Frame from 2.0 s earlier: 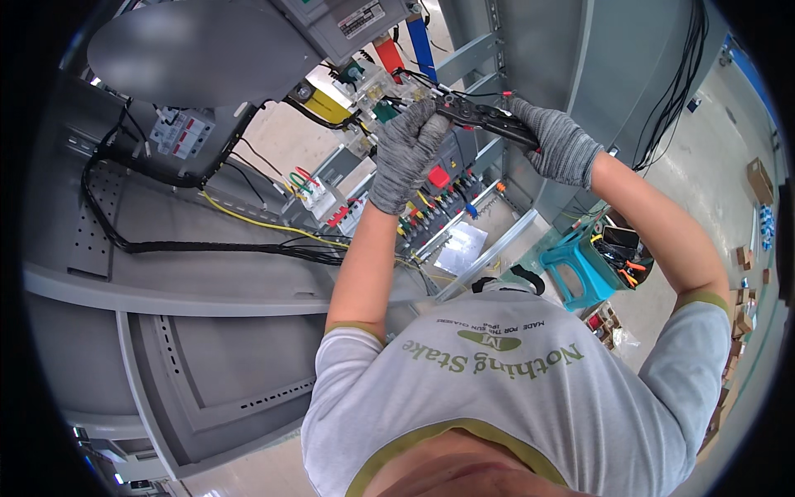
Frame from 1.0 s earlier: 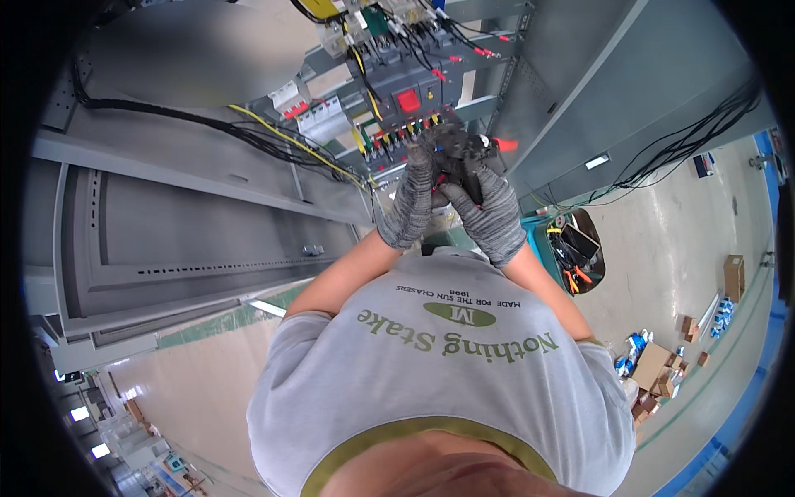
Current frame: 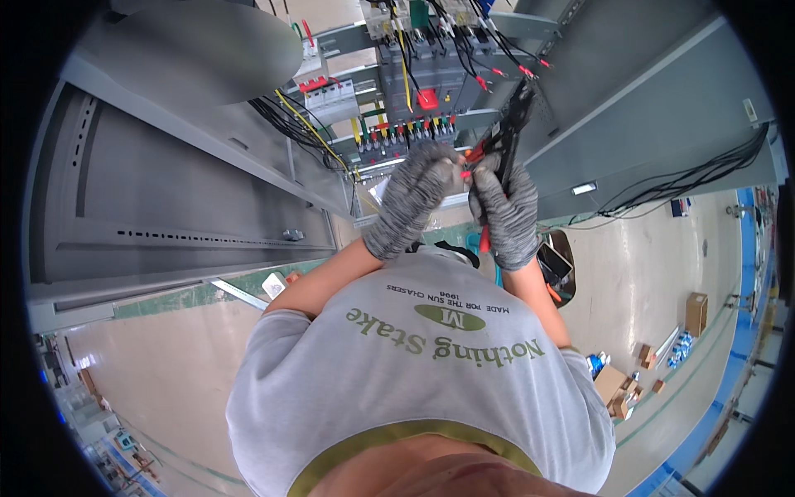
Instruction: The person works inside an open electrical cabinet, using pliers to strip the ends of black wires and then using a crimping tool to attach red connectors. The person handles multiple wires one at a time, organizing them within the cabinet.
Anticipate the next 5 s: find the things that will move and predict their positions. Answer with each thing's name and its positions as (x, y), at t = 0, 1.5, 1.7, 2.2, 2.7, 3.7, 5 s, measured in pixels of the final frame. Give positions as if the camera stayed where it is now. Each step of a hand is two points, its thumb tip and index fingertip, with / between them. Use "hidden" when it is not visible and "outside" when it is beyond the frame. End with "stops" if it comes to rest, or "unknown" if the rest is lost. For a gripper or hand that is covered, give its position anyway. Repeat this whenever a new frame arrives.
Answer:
black crimping tool with red handles: (507, 137) (530, 13) (527, 11) (520, 5) (513, 11) (575, 81) (494, 52)
small red connector: (466, 175) (481, 35) (478, 36) (477, 37) (476, 40) (472, 33) hidden
left hand: (448, 166)/(456, 161) (456, 45)/(457, 38) (456, 46)/(457, 39) (460, 45)/(462, 36) (462, 47)/(464, 37) (462, 33)/(465, 29) (449, 34)/(456, 25)
right hand: (482, 170)/(481, 173) (495, 33)/(496, 34) (494, 32)/(495, 35) (492, 34)/(494, 29) (488, 35)/(489, 35) (563, 113)/(574, 98) (540, 112)/(548, 45)

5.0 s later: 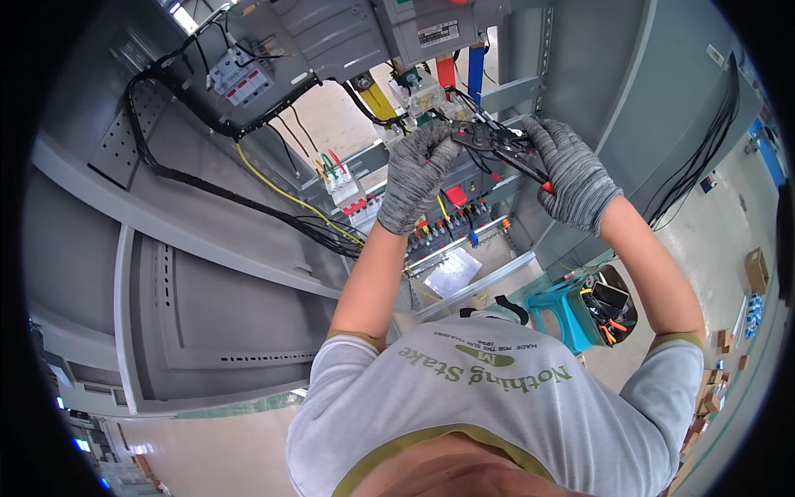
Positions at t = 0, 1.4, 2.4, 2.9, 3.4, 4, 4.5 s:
black crimping tool with red handles: (494, 144) (570, 192) (491, 246) (488, 238) (562, 202) (514, 92) (514, 93)
small red connector: hidden hidden hidden (475, 274) (518, 246) (473, 122) (477, 130)
thin black wire: hidden hidden hidden hidden hidden (450, 131) (466, 136)
left hand: (454, 144)/(457, 132) (431, 202)/(453, 192) (467, 243)/(490, 233) (453, 232)/(488, 227) (451, 227)/(445, 215) (447, 141)/(449, 132) (464, 144)/(462, 132)
right hand: (548, 183)/(534, 120) (547, 210)/(537, 203) (488, 272)/(487, 251) (487, 267)/(489, 248) (526, 243)/(527, 239) (486, 120)/(485, 118) (486, 124)/(488, 124)

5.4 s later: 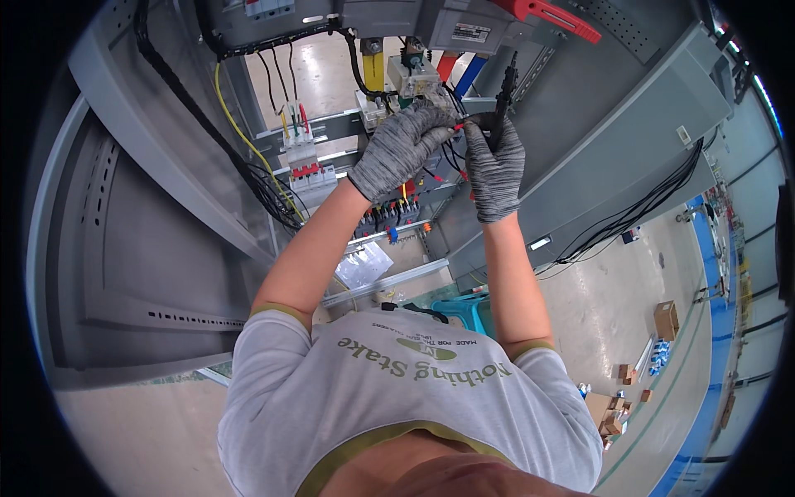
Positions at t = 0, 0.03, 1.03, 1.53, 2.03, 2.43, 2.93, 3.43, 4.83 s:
black crimping tool with red handles: (502, 106) (502, 105) (476, 287) (499, 245) (459, 140) (455, 137) (456, 138) (460, 112) (458, 234)
small red connector: (458, 127) (459, 126) (443, 123) (439, 119) hidden hidden hidden hidden hidden
thin black wire: (448, 127) (449, 126) (435, 116) (432, 111) hidden hidden hidden hidden hidden
left hand: (448, 134)/(447, 123) (448, 134)/(447, 123) (439, 128)/(441, 121) (436, 128)/(438, 126) (421, 129)/(423, 121) (423, 126)/(428, 118) (427, 130)/(426, 114) (384, 111)/(386, 109) (444, 256)/(441, 227)
right hand: (469, 124)/(471, 120) (469, 124)/(471, 120) (490, 311)/(485, 301) (492, 293)/(495, 255) (501, 194)/(510, 133) (500, 184)/(498, 132) (495, 179)/(486, 143) (497, 156)/(498, 138) (435, 266)/(443, 244)

